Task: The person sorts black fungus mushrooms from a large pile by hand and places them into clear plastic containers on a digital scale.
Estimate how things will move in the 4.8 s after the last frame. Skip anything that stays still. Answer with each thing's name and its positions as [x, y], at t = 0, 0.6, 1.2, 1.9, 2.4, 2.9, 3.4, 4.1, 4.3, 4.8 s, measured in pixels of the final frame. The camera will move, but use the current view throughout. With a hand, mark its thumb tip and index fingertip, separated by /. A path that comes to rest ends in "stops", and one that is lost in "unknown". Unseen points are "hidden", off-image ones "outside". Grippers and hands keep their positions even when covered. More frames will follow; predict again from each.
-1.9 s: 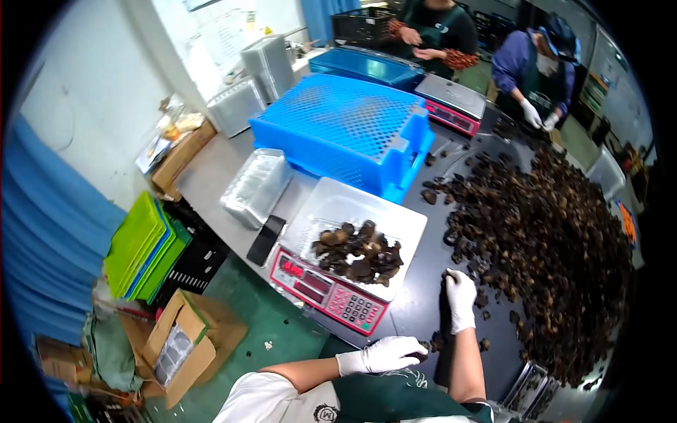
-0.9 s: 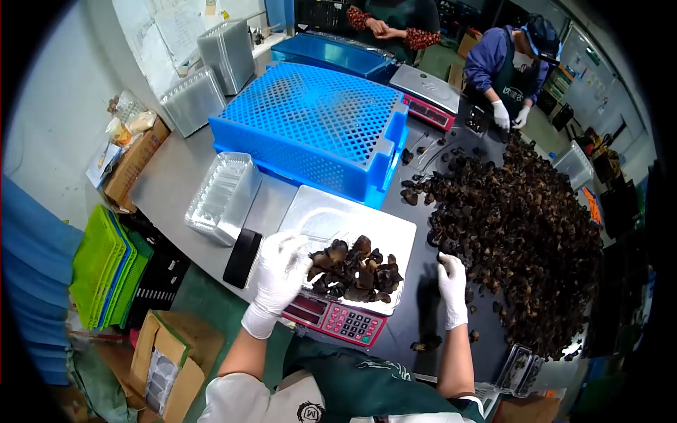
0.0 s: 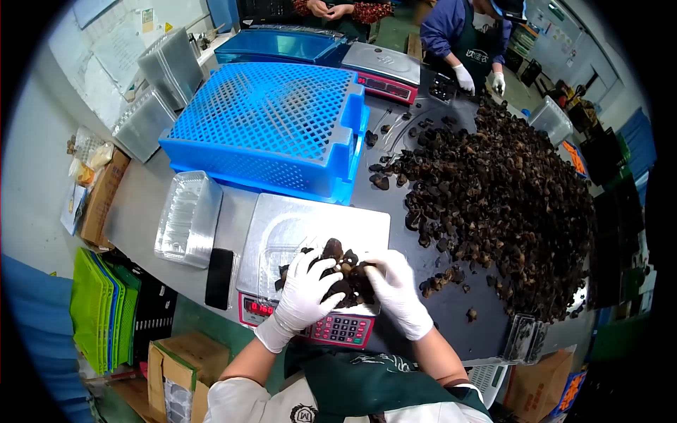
clear plastic tray filled with black fungus: [341, 278] [341, 278] [341, 278] [341, 278] [341, 278] [341, 278] [321, 265] [267, 123] [250, 97] [242, 76]
left hand: [340, 297]/[339, 276] [275, 254]/[275, 231] [345, 296]/[344, 257] [341, 293]/[336, 250] [345, 300]/[335, 248] [233, 270]/[222, 249] [261, 280]/[261, 270] [226, 147]/[223, 145] [224, 129]/[218, 126] [204, 208]/[196, 205]
right hand: [367, 269]/[365, 259] [404, 275]/[399, 266] [359, 291]/[372, 255] [468, 273]/[471, 267] [359, 274]/[356, 257] [407, 279]/[403, 268] [378, 284]/[378, 268] [350, 179]/[347, 171] [359, 198]/[353, 191] [438, 269]/[432, 261]

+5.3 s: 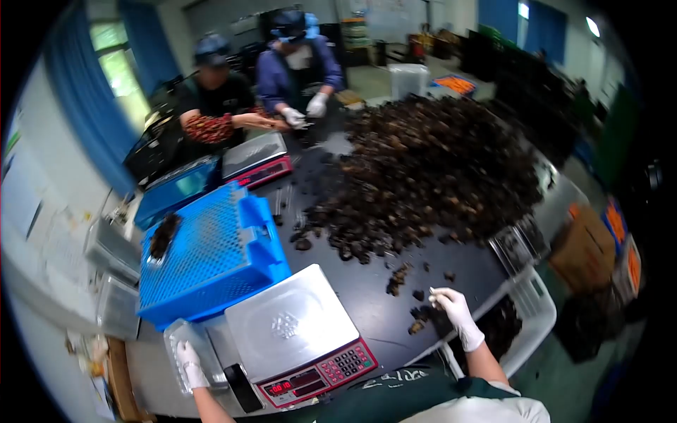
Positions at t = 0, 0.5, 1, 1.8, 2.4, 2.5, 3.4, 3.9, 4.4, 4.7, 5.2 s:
empty clear plastic tray: [190, 354] [237, 335] [268, 336] stops
brown-black fungus clump: [394, 286] [394, 286] [394, 286] [396, 287] [393, 318] [392, 309] [400, 340] [392, 338] [399, 334] stops
dark ruffled fungus piece: [421, 313] [421, 313] [421, 313] [421, 313] [427, 312] [464, 311] hidden hidden hidden hidden hidden
brown lobed fungus piece: [401, 273] [401, 273] [401, 273] [401, 273] [401, 273] [401, 273] [401, 273] [386, 299] [432, 296] [442, 304] [417, 328]
small round dark fungus piece: [418, 295] [418, 295] [418, 295] [418, 295] [418, 295] [418, 295] [411, 326] hidden hidden hidden hidden
left hand: [184, 340]/[184, 340] [236, 351]/[233, 347] [378, 364]/[376, 346] [393, 296]/[391, 271] [390, 315]/[390, 303] [400, 306]/[398, 298] [394, 335]/[403, 326] [380, 331]/[397, 324] [388, 323]/[404, 318] [389, 322]/[403, 317] [395, 324]/[404, 319]
right hand: [436, 296]/[430, 292] [432, 317]/[430, 310] [433, 286]/[439, 264] [471, 296]/[473, 294] [433, 315]/[428, 306] [468, 312]/[464, 306] [410, 331]/[404, 324] [387, 303]/[382, 297] [435, 294]/[425, 296] [446, 304]/[436, 303] [419, 326]/[417, 327]

